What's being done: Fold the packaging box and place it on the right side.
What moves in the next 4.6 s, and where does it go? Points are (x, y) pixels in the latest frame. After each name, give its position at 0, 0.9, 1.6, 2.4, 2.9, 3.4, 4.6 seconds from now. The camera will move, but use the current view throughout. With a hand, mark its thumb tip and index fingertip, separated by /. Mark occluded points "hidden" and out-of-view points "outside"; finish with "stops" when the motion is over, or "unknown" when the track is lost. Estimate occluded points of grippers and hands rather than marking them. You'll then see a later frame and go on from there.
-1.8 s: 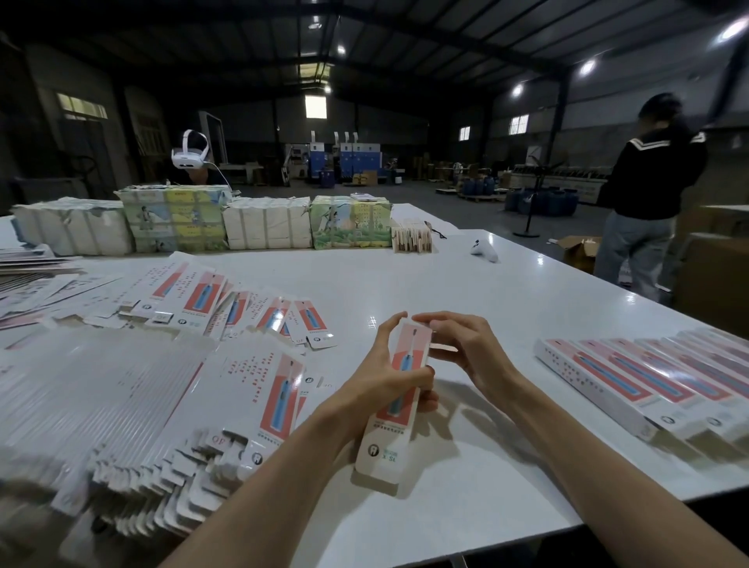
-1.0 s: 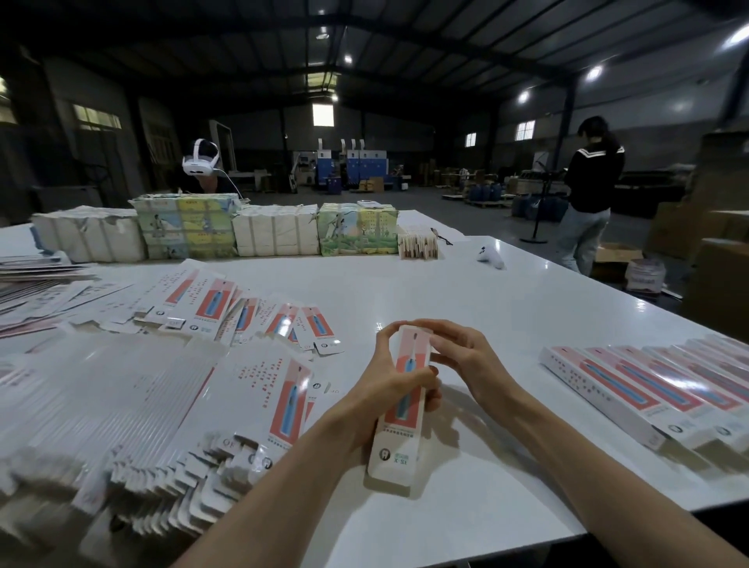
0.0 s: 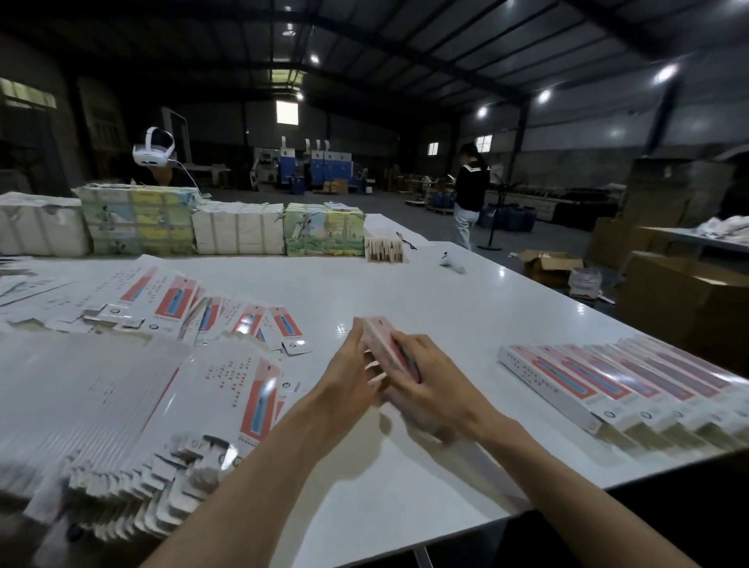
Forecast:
white and red toothbrush box: (404, 369) (557, 385) stops
white and red toothbrush box: (246, 401) (246, 401) (245, 402) (315, 350) (380, 387) (380, 389) (382, 378)
left hand: (364, 320)/(396, 338) (392, 366)/(409, 367) (306, 368)/(259, 324) (339, 322)/(328, 312) (387, 341)/(385, 356) (359, 326)/(386, 358) (359, 320)/(359, 302)
right hand: (387, 366)/(392, 331) (471, 349)/(463, 329) (406, 353)/(396, 349) (402, 353)/(390, 354) (403, 324)/(398, 311) (386, 328)/(384, 333) (392, 324)/(391, 314)

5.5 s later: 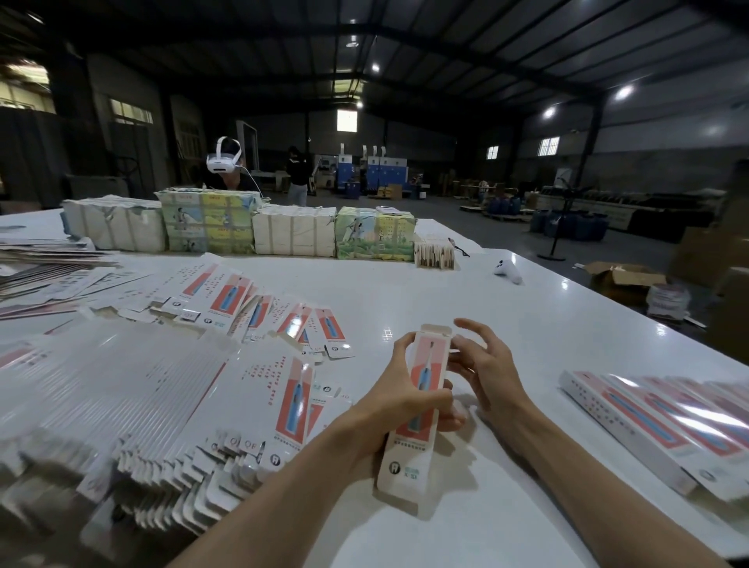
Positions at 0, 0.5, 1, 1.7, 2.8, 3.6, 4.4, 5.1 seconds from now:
white and red toothbrush box: (419, 410) (419, 415) (421, 419) (420, 421) (418, 401) (434, 382) (613, 429) (617, 418)
left hand: (455, 402)/(422, 334) (456, 402)/(426, 336) (460, 408)/(431, 333) (459, 410)/(440, 334) (447, 377)/(408, 337) (412, 328)/(431, 350) (435, 382)/(453, 381) (366, 336)/(351, 336)
right hand: (457, 334)/(450, 326) (457, 342)/(439, 335) (454, 336)/(441, 335) (457, 342)/(442, 342) (436, 340)/(438, 320) (411, 389)/(431, 357) (576, 407)/(587, 385) (438, 362)/(427, 358)

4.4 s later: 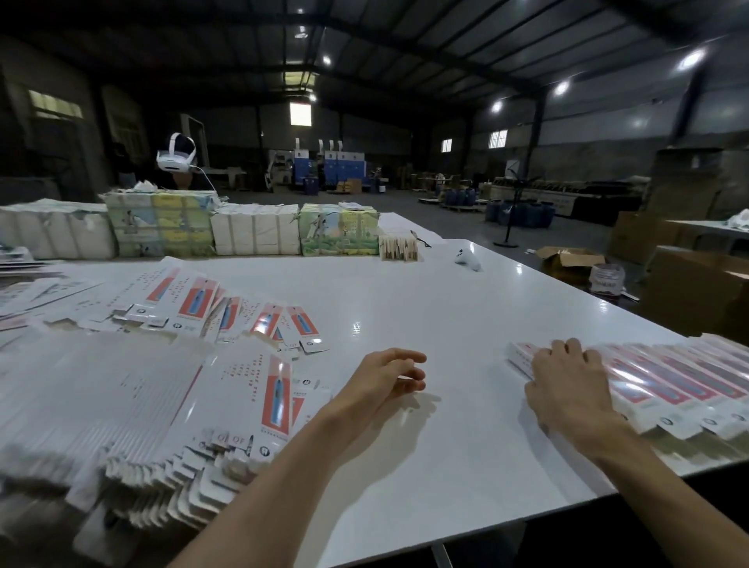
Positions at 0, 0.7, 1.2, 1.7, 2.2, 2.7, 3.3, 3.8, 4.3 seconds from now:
white and red toothbrush box: (262, 396) (262, 396) (254, 389) (273, 365) (395, 379) (391, 382) stops
left hand: (407, 365)/(423, 363) (340, 328)/(326, 329) (278, 387)/(238, 335) (285, 336)/(272, 332) (398, 347)/(397, 349) (361, 324)/(393, 355) (379, 322)/(404, 355) (361, 319)/(354, 299) (420, 355)/(375, 311)
right hand: (531, 376)/(539, 356) (409, 347)/(398, 345) (407, 348)/(397, 350) (409, 349)/(397, 352) (427, 329)/(416, 329) (396, 331)/(392, 326) (401, 324)/(394, 319) (394, 325)/(401, 299) (394, 324)/(391, 307)

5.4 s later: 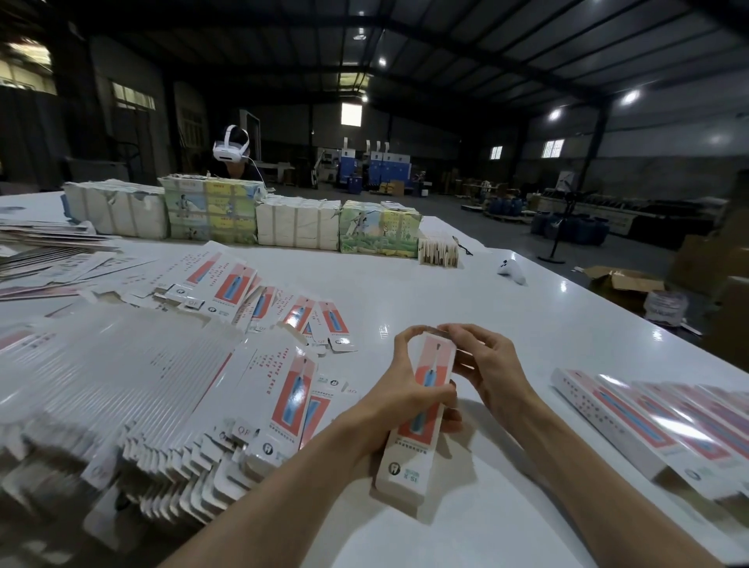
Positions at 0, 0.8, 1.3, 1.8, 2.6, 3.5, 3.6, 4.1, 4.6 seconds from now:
white and red toothbrush box: (419, 412) (414, 413) (413, 410) (414, 385) (475, 375) (633, 431) stops
left hand: (458, 396)/(428, 332) (456, 393)/(427, 329) (450, 385)/(415, 327) (413, 336)/(399, 350) (445, 342)/(457, 364) (443, 375)/(461, 385) (438, 369)/(453, 380) (358, 341)/(343, 317) (304, 379)/(276, 325)
right hand: (454, 327)/(438, 332) (442, 340)/(429, 327) (436, 340)/(429, 331) (423, 348)/(407, 337) (456, 379)/(472, 351) (466, 345)/(472, 335) (447, 344)/(448, 337) (456, 359)/(446, 355) (453, 363)/(440, 363)

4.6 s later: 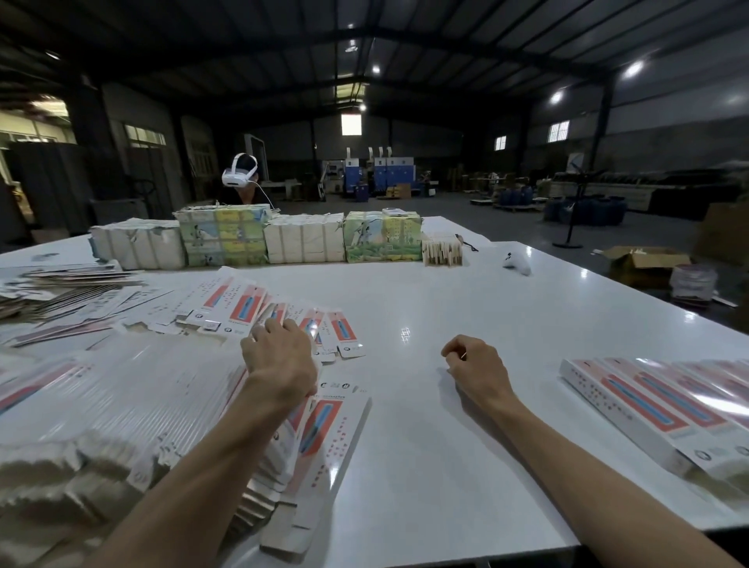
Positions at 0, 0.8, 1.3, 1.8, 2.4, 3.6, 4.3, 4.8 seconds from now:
white and red toothbrush box: (281, 410) (413, 379) (412, 386) (409, 380) (410, 377) (415, 405) (417, 407) (409, 403)
left hand: (315, 384)/(286, 338) (399, 326)/(422, 353) (398, 329)/(432, 355) (416, 325)/(438, 367) (389, 327)/(385, 319) (452, 385)/(423, 336) (455, 389)/(425, 321) (441, 377)/(414, 330)
right hand: (455, 358)/(443, 359) (442, 327)/(439, 312) (430, 326)/(427, 328) (435, 320)/(428, 322) (423, 331)/(428, 312) (440, 333)/(429, 330) (443, 333)/(433, 335) (430, 335)/(424, 331)

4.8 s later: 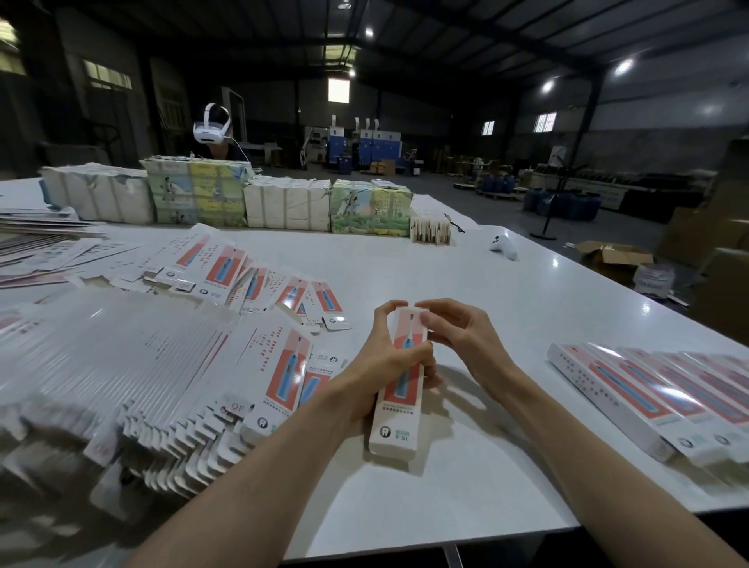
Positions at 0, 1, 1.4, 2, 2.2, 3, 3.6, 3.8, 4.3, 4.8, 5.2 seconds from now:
white and red toothbrush box: (401, 381) (407, 362) (421, 343) (599, 395) (622, 399) (632, 402) stops
white and red toothbrush box: (275, 370) (275, 370) (275, 370) (275, 370) (275, 370) (275, 370) (267, 381) (268, 377) (351, 305) (393, 354) (395, 362)
left hand: (434, 356)/(408, 306) (391, 296)/(404, 320) (397, 295)/(410, 310) (431, 370)/(447, 379) (433, 371)/(449, 380) (362, 311)/(352, 301) (295, 358)/(262, 319) (291, 356)/(257, 316) (367, 295)/(356, 276) (398, 313)/(407, 329) (375, 306)/(393, 335)
right hand: (425, 312)/(418, 307) (406, 325)/(411, 332) (397, 349)/(417, 319) (578, 383)/(592, 367) (607, 389)/(623, 373) (462, 344)/(457, 342) (464, 346)/(452, 347) (463, 347)/(452, 348) (461, 351)/(450, 353) (448, 332)/(439, 330) (389, 307)/(386, 304)

